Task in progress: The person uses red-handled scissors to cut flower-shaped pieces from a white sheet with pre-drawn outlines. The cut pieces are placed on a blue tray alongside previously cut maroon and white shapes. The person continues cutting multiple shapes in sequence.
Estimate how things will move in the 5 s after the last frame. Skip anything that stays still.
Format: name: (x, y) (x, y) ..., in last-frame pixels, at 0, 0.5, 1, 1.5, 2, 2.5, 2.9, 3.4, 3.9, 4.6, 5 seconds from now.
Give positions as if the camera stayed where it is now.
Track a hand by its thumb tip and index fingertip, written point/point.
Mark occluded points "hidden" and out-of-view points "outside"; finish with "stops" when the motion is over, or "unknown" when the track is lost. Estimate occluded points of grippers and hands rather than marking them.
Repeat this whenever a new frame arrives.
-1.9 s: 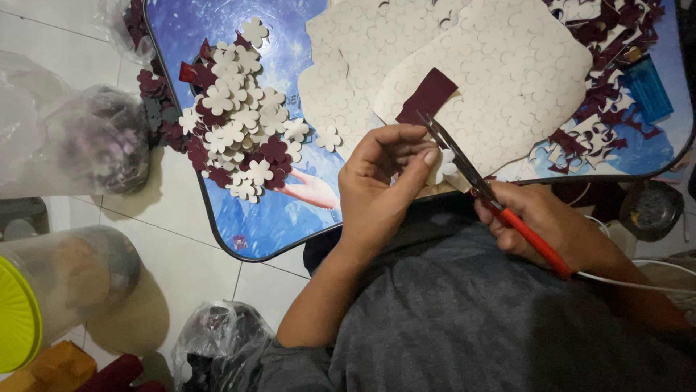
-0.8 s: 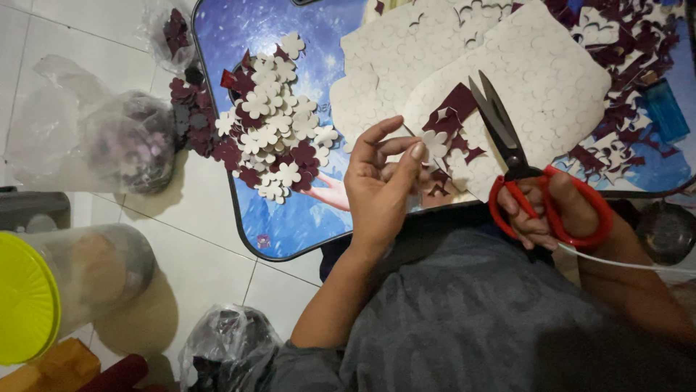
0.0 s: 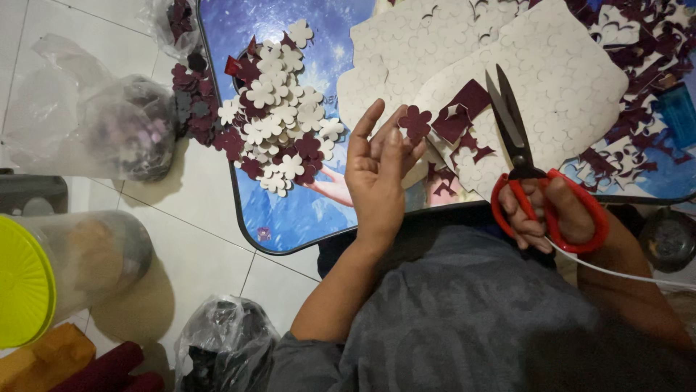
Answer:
red-handled scissors: (524, 171) (524, 175) (560, 164) (519, 199) (544, 174) (512, 201) (503, 202) (504, 207) (501, 191) (504, 198) (499, 204)
white and maroon flower cutout: (415, 122) (403, 132) (359, 145) stops
maroon strip with white backing: (462, 109) (462, 109) (465, 107) (438, 105) (457, 98) (434, 112) (427, 113) (443, 121) (480, 130) (466, 155) (463, 161)
left hand: (395, 136)/(380, 104) (395, 141)/(372, 110) (447, 146)/(455, 121) (426, 123)/(415, 103) (435, 150)/(446, 134) (418, 135)/(406, 111) (414, 135)/(397, 112) (441, 148)/(424, 134) (475, 168)/(446, 136) (465, 169)/(459, 139) (460, 173)/(443, 135)
right hand: (562, 178)/(513, 219) (555, 188)/(509, 216) (593, 192)/(531, 204) (535, 233)/(498, 221) (578, 189)/(503, 204) (519, 236)/(496, 222) (496, 244)/(495, 225) (502, 243)/(490, 223) (512, 231)/(474, 205) (519, 239)/(476, 211) (519, 248)/(490, 234)

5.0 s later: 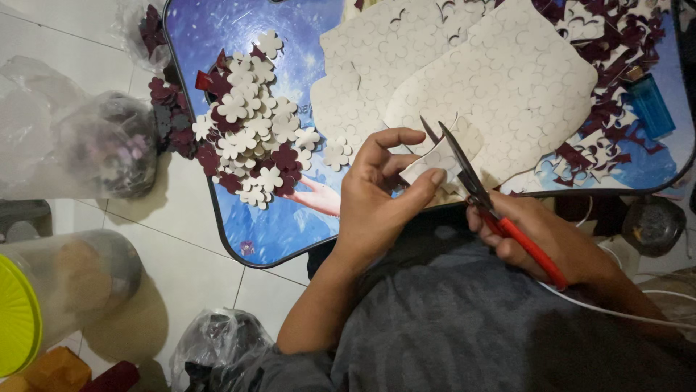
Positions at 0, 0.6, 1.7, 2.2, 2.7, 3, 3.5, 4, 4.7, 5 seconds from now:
red-handled scissors: (482, 201) (485, 202) (492, 204) (487, 206) (492, 202) (493, 204) (490, 206) (486, 207) (495, 199) (498, 199)
maroon strip with white backing: (438, 164) (445, 153) (463, 168) (456, 170) (457, 164) (457, 165) (452, 166) (448, 162) (463, 166) (469, 167)
left hand: (439, 175)/(421, 137) (437, 165)/(415, 132) (444, 177)/(419, 129) (431, 169)/(403, 125) (448, 173)/(415, 122) (455, 179)/(421, 123) (448, 179)/(412, 116) (437, 175)/(400, 113) (454, 176)/(431, 132) (463, 176)/(459, 159)
right hand: (502, 246)/(475, 231) (495, 244)/(474, 223) (518, 248)/(481, 230) (513, 249)/(489, 237) (505, 245)/(477, 219) (510, 248)/(471, 218) (513, 249)/(484, 233) (507, 253)/(493, 241) (516, 244)/(471, 219) (525, 240)/(477, 221)

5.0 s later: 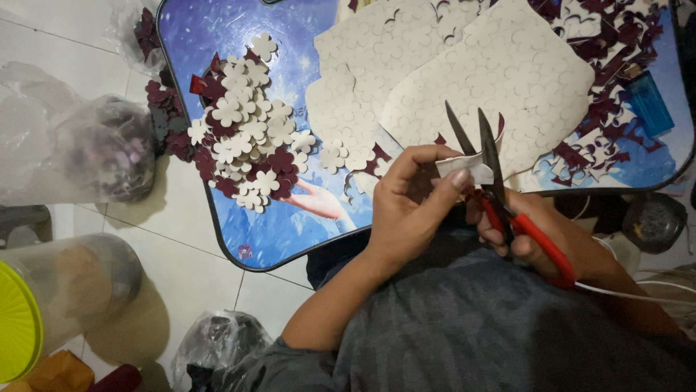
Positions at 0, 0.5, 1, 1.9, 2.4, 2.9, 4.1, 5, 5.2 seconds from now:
maroon strip with white backing: (468, 167) (480, 170) (476, 167) (492, 165) (481, 168) (472, 168) (447, 131) stops
white and maroon flower cutout: hidden hidden hidden hidden hidden hidden (436, 160) (453, 172) (452, 171)
left hand: (461, 177)/(457, 159) (463, 181)/(466, 180) (459, 176)/(461, 167) (465, 179)/(459, 162) (449, 175)/(442, 152) (438, 166)/(430, 145) (443, 168)/(414, 124) (463, 182)/(431, 125) (456, 182)/(421, 119)
right hand: (525, 240)/(476, 220) (528, 249)/(483, 225) (514, 240)/(482, 225) (524, 247)/(474, 214) (517, 248)/(484, 228) (515, 254)/(492, 239) (500, 243)/(482, 228) (513, 252)/(481, 221) (514, 256)/(488, 232)

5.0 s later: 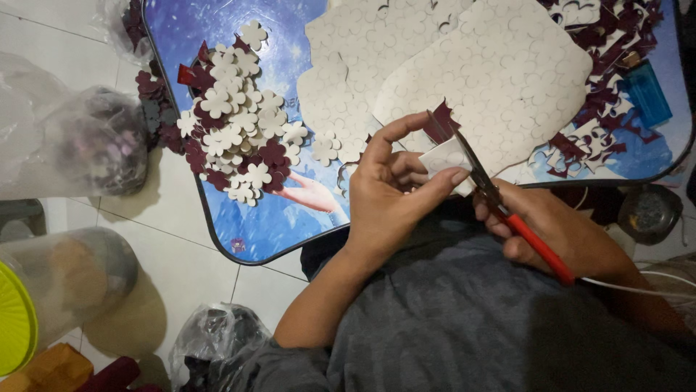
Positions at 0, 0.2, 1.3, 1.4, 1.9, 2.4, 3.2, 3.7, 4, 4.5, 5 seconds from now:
white and maroon flower cutout: (447, 164) (446, 163) (458, 163) (458, 162) (454, 166) (463, 160) (473, 155) (471, 158) (469, 156) (462, 163) (461, 165)
left hand: (457, 175)/(425, 116) (450, 174)/(415, 110) (453, 176)/(424, 117) (452, 178)/(423, 117) (449, 178)/(423, 114) (452, 171)/(431, 120) (475, 173)/(462, 175) (474, 173)/(465, 177) (472, 172)/(462, 174) (470, 167)/(464, 153) (467, 173)/(456, 148)
right hand: (506, 244)/(476, 214) (508, 249)/(483, 224) (515, 251)/(472, 209) (510, 246)/(472, 214) (506, 253)/(487, 231) (510, 244)/(476, 215) (521, 242)/(475, 211) (515, 239)/(476, 212) (505, 239)/(487, 218) (510, 242)/(467, 198) (514, 239)/(471, 211)

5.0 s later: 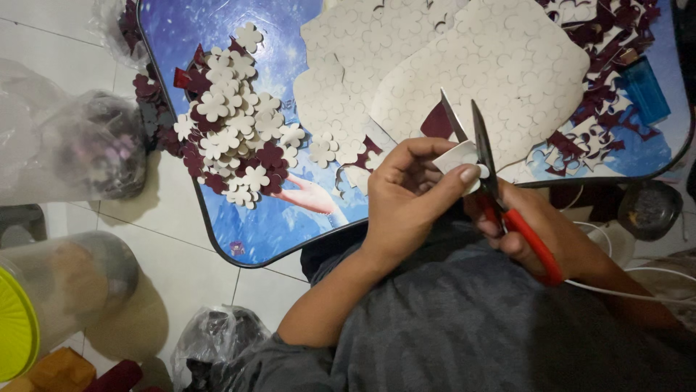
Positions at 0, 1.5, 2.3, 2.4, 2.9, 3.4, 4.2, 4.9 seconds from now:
white and maroon flower cutout: (460, 164) (443, 156) (445, 165) (445, 166) (447, 160) (454, 151) (461, 167) (469, 163)
left hand: (466, 172)/(455, 148) (442, 160)/(422, 125) (449, 169)/(421, 118) (449, 169)/(420, 118) (438, 162)/(407, 113) (446, 165)/(411, 116) (454, 176)/(411, 100) (460, 170)/(428, 107)
right hand: (514, 238)/(471, 210) (494, 241)/(486, 220) (516, 241)/(481, 220) (516, 242)/(482, 223) (515, 243)/(489, 231) (500, 239)/(483, 220) (515, 249)/(490, 230) (517, 240)/(470, 205)

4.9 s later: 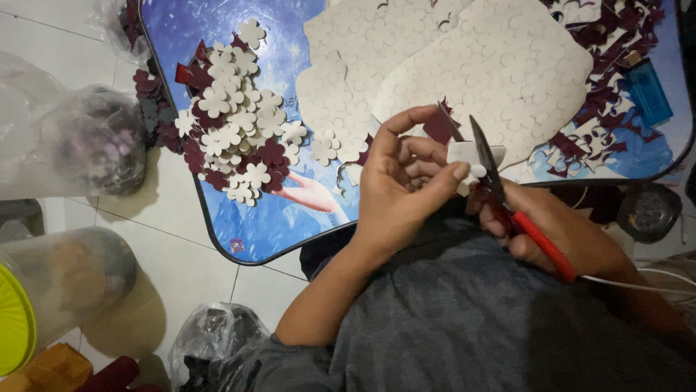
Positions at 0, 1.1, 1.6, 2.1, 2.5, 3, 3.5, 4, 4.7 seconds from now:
white and maroon flower cutout: (470, 163) (476, 159) (472, 171) (466, 172) (463, 170) (453, 170) (443, 167) (442, 156) (454, 169)
left hand: (461, 170)/(430, 106) (476, 175)/(465, 161) (474, 173)/(464, 150) (466, 177)/(455, 150) (461, 173)/(448, 146) (445, 169)/(434, 141) (434, 162)/(421, 137) (437, 162)/(402, 116) (455, 177)/(425, 118)
right hand: (517, 241)/(470, 205) (513, 237)/(463, 204) (516, 244)/(463, 196) (516, 240)/(463, 201) (519, 235)/(472, 214) (516, 238)/(483, 224) (516, 243)/(488, 231) (512, 243)/(485, 228) (512, 244)/(470, 214)

